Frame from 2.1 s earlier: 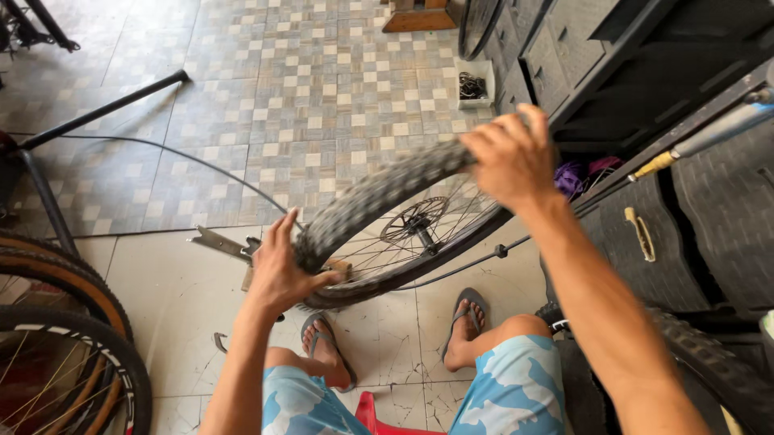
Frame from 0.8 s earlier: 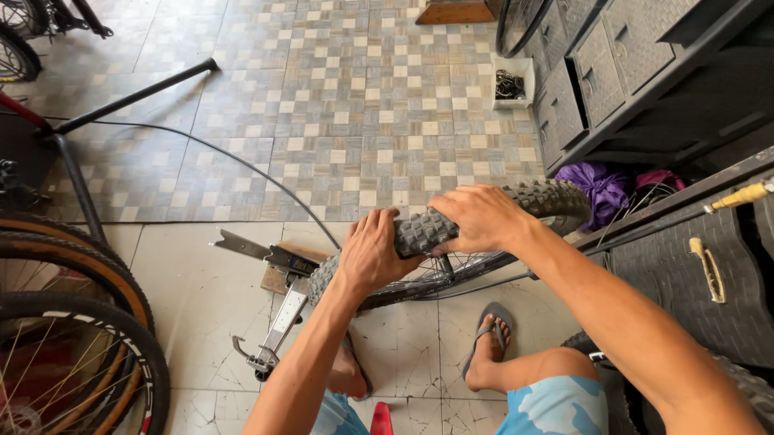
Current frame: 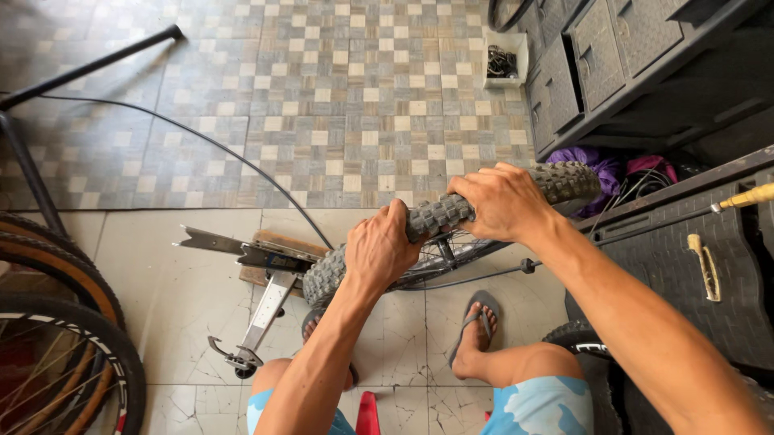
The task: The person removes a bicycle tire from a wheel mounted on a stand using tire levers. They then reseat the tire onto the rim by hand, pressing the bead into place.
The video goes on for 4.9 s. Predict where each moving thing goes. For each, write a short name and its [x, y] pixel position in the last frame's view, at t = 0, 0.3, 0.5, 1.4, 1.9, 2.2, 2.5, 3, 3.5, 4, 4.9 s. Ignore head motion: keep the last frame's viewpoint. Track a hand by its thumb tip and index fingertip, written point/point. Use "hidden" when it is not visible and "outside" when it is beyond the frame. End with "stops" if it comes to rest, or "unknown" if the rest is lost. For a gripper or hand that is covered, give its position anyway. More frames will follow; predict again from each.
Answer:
bicycle wheel with knobby tire: [445, 233] [446, 223] [447, 220] [430, 247] [420, 243] [419, 242] [418, 244] [420, 241] [434, 253] [425, 243] [412, 259]
left hand: [424, 232]/[399, 221] [419, 234]/[408, 220] [422, 236]/[411, 221] [398, 256]/[376, 237] [419, 237]/[389, 210] [419, 224]/[389, 214] [416, 230]/[392, 219] [366, 266]/[336, 225] [410, 259]/[382, 232] [396, 246]/[368, 234] [395, 249]/[373, 232]
right hand: [451, 222]/[456, 196] [464, 211]/[468, 194] [469, 211]/[470, 193] [450, 256]/[446, 187] [431, 233]/[441, 195] [430, 226]/[445, 193] [435, 243]/[439, 194] [471, 233]/[483, 176] [424, 257]/[435, 208] [410, 253]/[421, 209] [412, 261]/[407, 211]

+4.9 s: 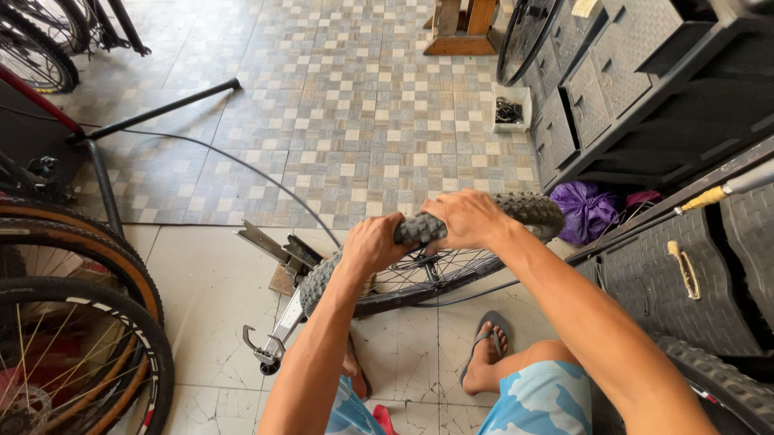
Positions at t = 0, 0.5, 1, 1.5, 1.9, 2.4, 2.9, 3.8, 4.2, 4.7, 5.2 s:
bicycle wheel with knobby tire: [431, 255] [427, 249] [442, 254] [439, 252] [433, 259] [437, 254] [422, 261] [447, 259] [445, 258] [443, 255] [430, 255]
left hand: [416, 245]/[397, 231] [387, 280]/[364, 222] [431, 250]/[401, 236] [412, 257]/[388, 235] [429, 262]/[403, 226] [431, 242]/[407, 233] [403, 262]/[377, 235] [434, 258]/[409, 237] [430, 249]/[403, 243] [424, 249]/[401, 243] [426, 266]/[398, 220]
right hand: [430, 255]/[427, 214] [472, 234]/[458, 195] [432, 244]/[444, 217] [428, 257]/[428, 206] [441, 254]/[454, 212] [445, 239]/[465, 212] [496, 238]/[503, 194] [442, 256]/[455, 221] [438, 253]/[454, 224] [433, 249]/[445, 218] [439, 250]/[448, 202]

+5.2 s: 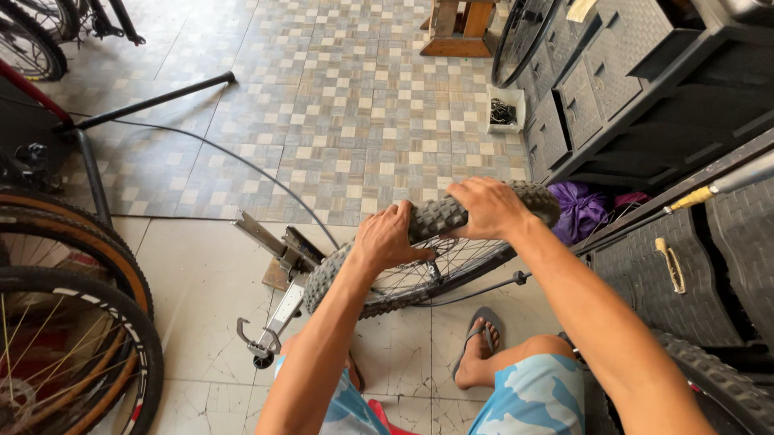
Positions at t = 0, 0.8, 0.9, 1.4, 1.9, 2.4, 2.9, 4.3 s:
bicycle wheel with knobby tire: [433, 249] [437, 254] [437, 254] [431, 257] [457, 243] [454, 245] [448, 246] [445, 251]
left hand: [429, 259]/[402, 214] [436, 234]/[410, 226] [437, 236]/[410, 226] [422, 253]/[394, 230] [426, 270]/[397, 218] [437, 236]/[406, 226] [425, 233]/[397, 227] [428, 227]/[406, 219]
right hand: [442, 243]/[451, 196] [446, 237]/[457, 207] [447, 238]/[457, 207] [491, 240]/[498, 181] [477, 234]/[484, 184] [437, 239]/[449, 203] [423, 237]/[436, 203] [436, 225]/[446, 194]

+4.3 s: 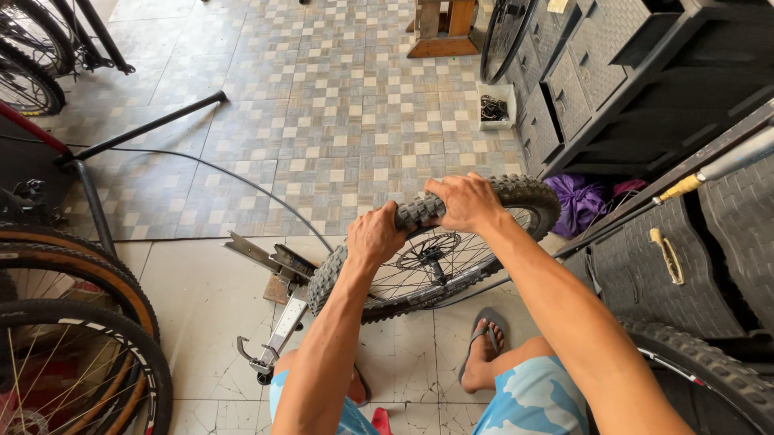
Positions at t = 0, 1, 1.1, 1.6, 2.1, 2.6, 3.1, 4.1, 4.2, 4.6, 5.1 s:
bicycle wheel with knobby tire: [432, 250] [445, 246] [446, 243] [452, 238] [440, 244] [430, 245] [429, 242] [446, 246] [447, 245] [446, 238] [413, 245]
left hand: [414, 227]/[391, 221] [414, 274]/[389, 226] [421, 266]/[395, 233] [410, 242]/[392, 237] [397, 277]/[374, 241] [414, 238]/[391, 223] [404, 231]/[383, 224] [424, 259]/[398, 226] [421, 250]/[396, 228] [407, 236]/[390, 228] [380, 270]/[355, 218]
right hand: [422, 225]/[430, 193] [443, 250]/[434, 199] [437, 256]/[432, 207] [423, 230]/[418, 212] [438, 248]/[418, 181] [421, 235]/[441, 202] [408, 227]/[437, 199] [438, 259]/[440, 205] [433, 252]/[439, 205] [422, 224]/[435, 204] [436, 242]/[427, 180]

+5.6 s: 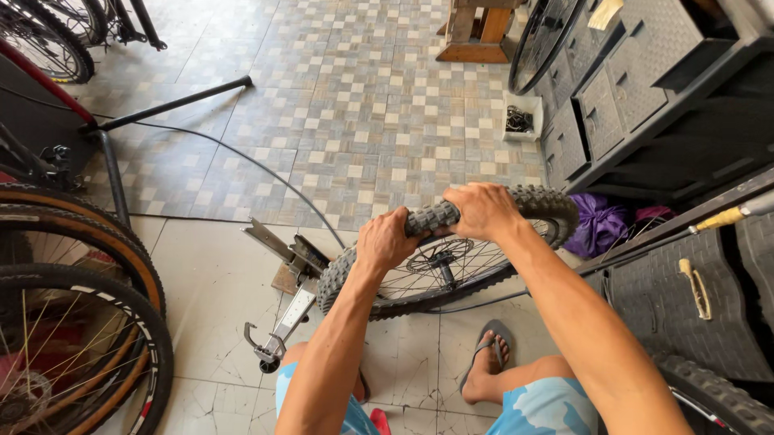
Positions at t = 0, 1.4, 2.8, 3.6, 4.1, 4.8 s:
bicycle wheel with knobby tire: [443, 253] [482, 243] [455, 262] [448, 267] [461, 254] [486, 247]
left hand: [428, 232]/[403, 227] [476, 201]/[446, 167] [448, 259]/[419, 219] [431, 269]/[402, 243] [416, 254]/[391, 222] [490, 251]/[470, 209]

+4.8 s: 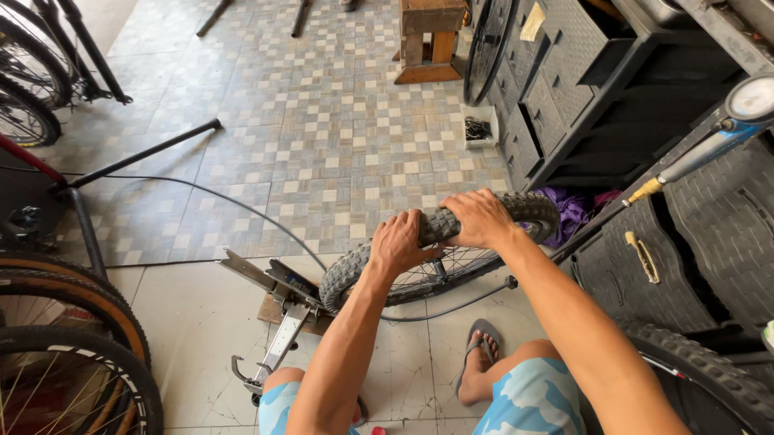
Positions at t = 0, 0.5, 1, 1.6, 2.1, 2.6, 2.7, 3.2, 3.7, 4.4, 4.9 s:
bicycle wheel with knobby tire: [435, 251] [432, 253] [455, 249] [446, 244] [435, 256] [429, 254] [428, 250] [422, 242] [424, 244] [422, 249] [419, 241]
black tire lever: outside outside outside outside outside outside [658, 204] [457, 247] [457, 230] [447, 231] [439, 231]
left hand: [439, 254]/[416, 219] [424, 249]/[402, 235] [401, 268]/[375, 244] [429, 218]/[397, 190] [431, 242]/[389, 206] [419, 243]/[387, 234] [417, 241]/[386, 236] [413, 227]/[395, 230] [417, 227]/[410, 227] [417, 229]/[414, 232] [412, 222]/[404, 225]
right hand: [438, 248]/[442, 205] [477, 251]/[476, 182] [501, 198]/[483, 176] [746, 222]/outside unknown

